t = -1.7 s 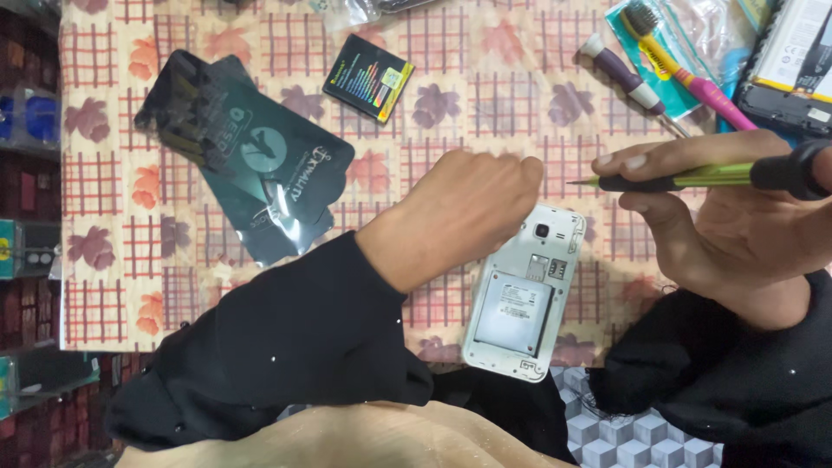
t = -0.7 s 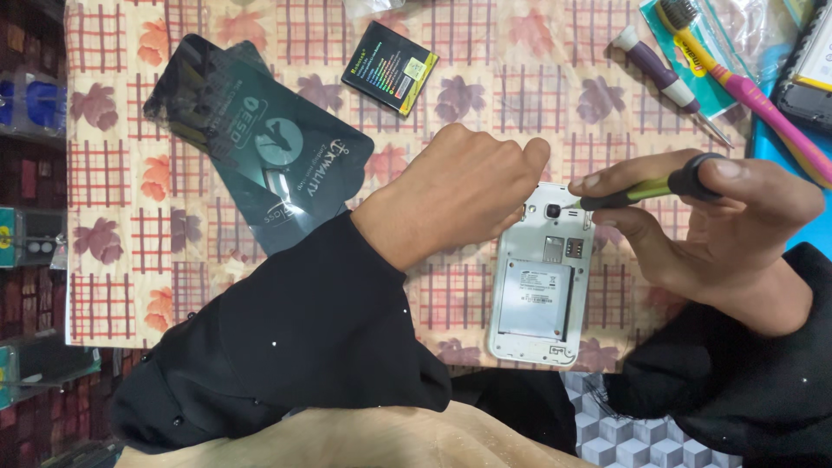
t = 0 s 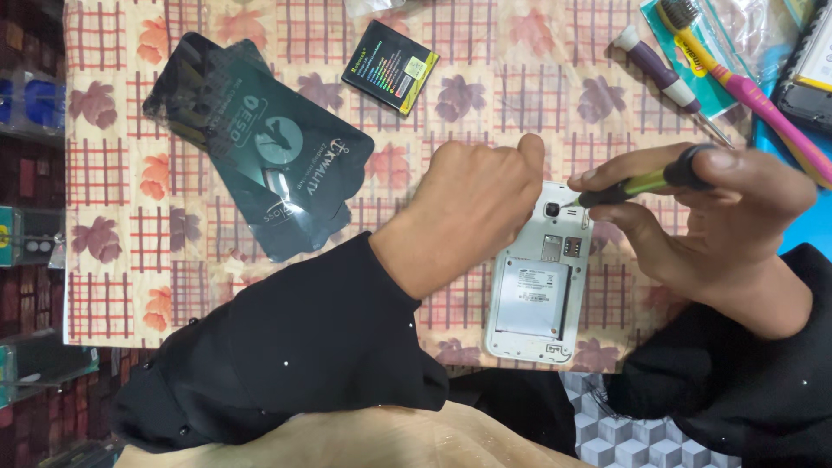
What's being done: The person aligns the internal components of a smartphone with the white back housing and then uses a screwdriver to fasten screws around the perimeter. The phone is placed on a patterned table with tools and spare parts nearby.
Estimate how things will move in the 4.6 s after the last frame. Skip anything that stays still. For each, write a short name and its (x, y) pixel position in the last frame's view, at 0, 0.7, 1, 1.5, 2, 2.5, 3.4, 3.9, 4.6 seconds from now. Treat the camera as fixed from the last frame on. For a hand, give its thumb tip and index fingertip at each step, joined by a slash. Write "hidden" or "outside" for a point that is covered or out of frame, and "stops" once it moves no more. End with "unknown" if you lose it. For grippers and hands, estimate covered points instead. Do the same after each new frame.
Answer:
white smartphone with open back: (539, 273) (541, 277) (540, 277) (538, 277) (531, 255) (530, 255) (532, 255) (532, 254) (537, 258)
green and black screwdriver: (640, 185) (650, 171) (644, 174) (641, 179) (655, 191) (654, 196) (654, 203) (647, 203) (642, 208)
left hand: (513, 190)/(509, 171) (519, 170)/(526, 152) (514, 184)/(535, 153) (508, 185)/(531, 153) (499, 162)/(515, 137) (488, 163)/(498, 135) (530, 209)/(536, 171) (525, 203)/(534, 168) (522, 193)/(538, 173)
right hand: (596, 199)/(685, 144) (604, 193)/(716, 129) (597, 201)/(684, 134) (596, 201)/(682, 140) (597, 205)/(699, 169) (597, 207)/(698, 174) (614, 216)/(695, 180) (604, 216)/(690, 173) (602, 236)/(679, 187)

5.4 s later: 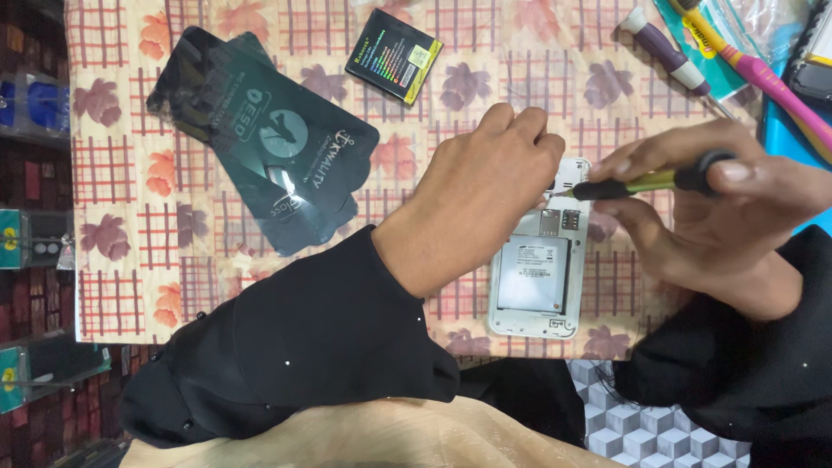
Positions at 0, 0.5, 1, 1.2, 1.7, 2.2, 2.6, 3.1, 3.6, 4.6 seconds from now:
white smartphone with open back: (539, 247) (538, 247) (538, 248) (538, 248) (539, 248) (538, 204) stops
green and black screwdriver: (643, 183) (631, 189) (637, 178) (643, 187) (635, 208) (633, 290) (642, 303) (634, 307) (633, 308) (622, 301)
left hand: (526, 188)/(537, 160) (514, 187)/(534, 159) (510, 187)/(538, 153) (510, 190)/(539, 157) (517, 239)/(544, 157) (517, 198)/(532, 120) (513, 196)/(528, 116) (514, 194)/(526, 119) stops
right hand: (605, 206)/(704, 163) (581, 207)/(688, 144) (599, 209)/(693, 143) (607, 201)/(691, 149) (586, 220)/(699, 184) (591, 307)/(629, 272) (594, 310)/(607, 301) (589, 318)/(655, 294) (676, 301)/(593, 305) (612, 326)/(621, 284)

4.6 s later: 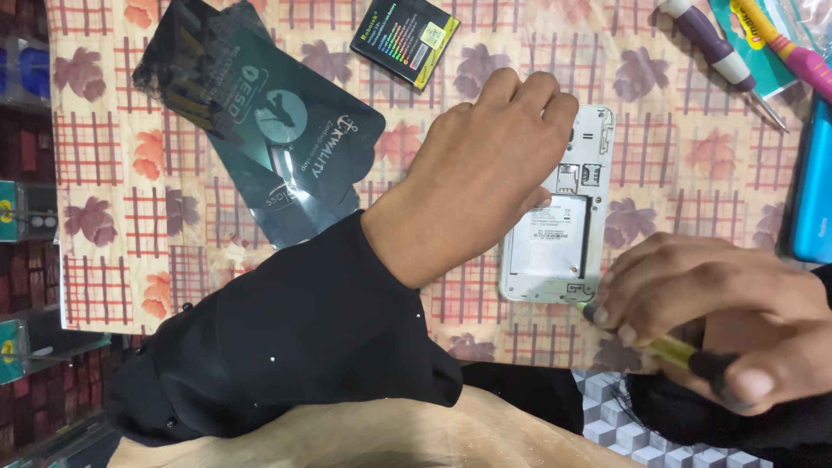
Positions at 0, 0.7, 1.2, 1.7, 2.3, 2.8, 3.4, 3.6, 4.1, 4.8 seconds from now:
green and black screwdriver: (660, 346) (650, 350) (649, 346) (663, 346) (656, 352) (662, 355) (767, 227) (794, 181) (788, 199) (768, 214)
left hand: (534, 197)/(552, 116) (532, 187)/(551, 113) (532, 189)/(549, 116) (527, 192)/(545, 120) (527, 189)/(546, 117) (527, 189)/(545, 118) (524, 185)/(576, 141) (566, 303)/(586, 282) (583, 309)/(566, 302) (604, 327)/(578, 324)
right hand: (642, 365)/(668, 337) (737, 423)/(667, 342) (744, 390)/(655, 346) (735, 403)/(660, 354) (701, 380)/(612, 343) (737, 391)/(621, 365) (782, 275)/(763, 269) (805, 248)/(796, 244) (796, 218)/(796, 226) (752, 222)/(755, 221)

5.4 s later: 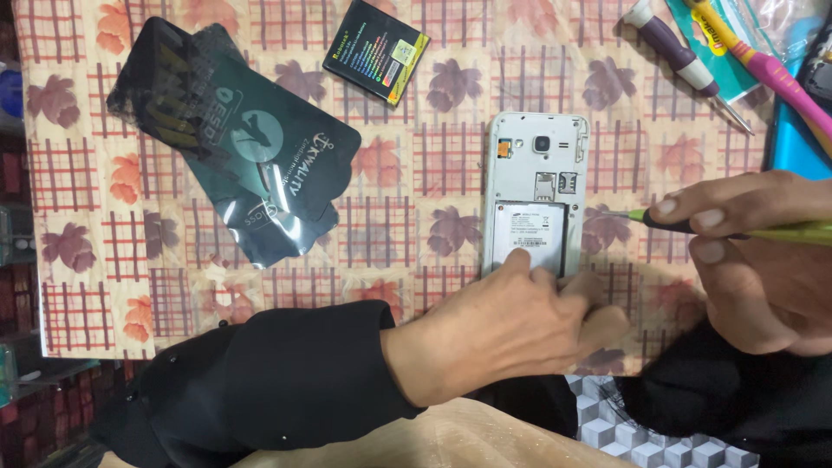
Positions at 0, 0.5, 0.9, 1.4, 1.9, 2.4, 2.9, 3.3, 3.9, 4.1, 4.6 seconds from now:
green and black screwdriver: (747, 230) (718, 244) (730, 248) (727, 258) (692, 294) (673, 311) (653, 348) (653, 348) (635, 363) (626, 377) (624, 371)
left hand: (582, 329)/(577, 308) (549, 265)/(571, 237) (458, 143)/(475, 114) (452, 144)/(484, 99) (507, 155)/(504, 109) (537, 148)/(527, 112) (533, 166)/(526, 109) (527, 216)/(526, 112) (511, 228)/(523, 118) stops
right hand: (715, 235)/(723, 248) (655, 265)/(811, 245) (671, 251)/(671, 247) (657, 271)/(794, 274) (623, 311)/(616, 279) (632, 334)/(636, 302) (711, 351)/(621, 332) (729, 352)/(623, 334) (680, 395)/(619, 347) (709, 418)/(600, 359) (719, 406)/(638, 371)

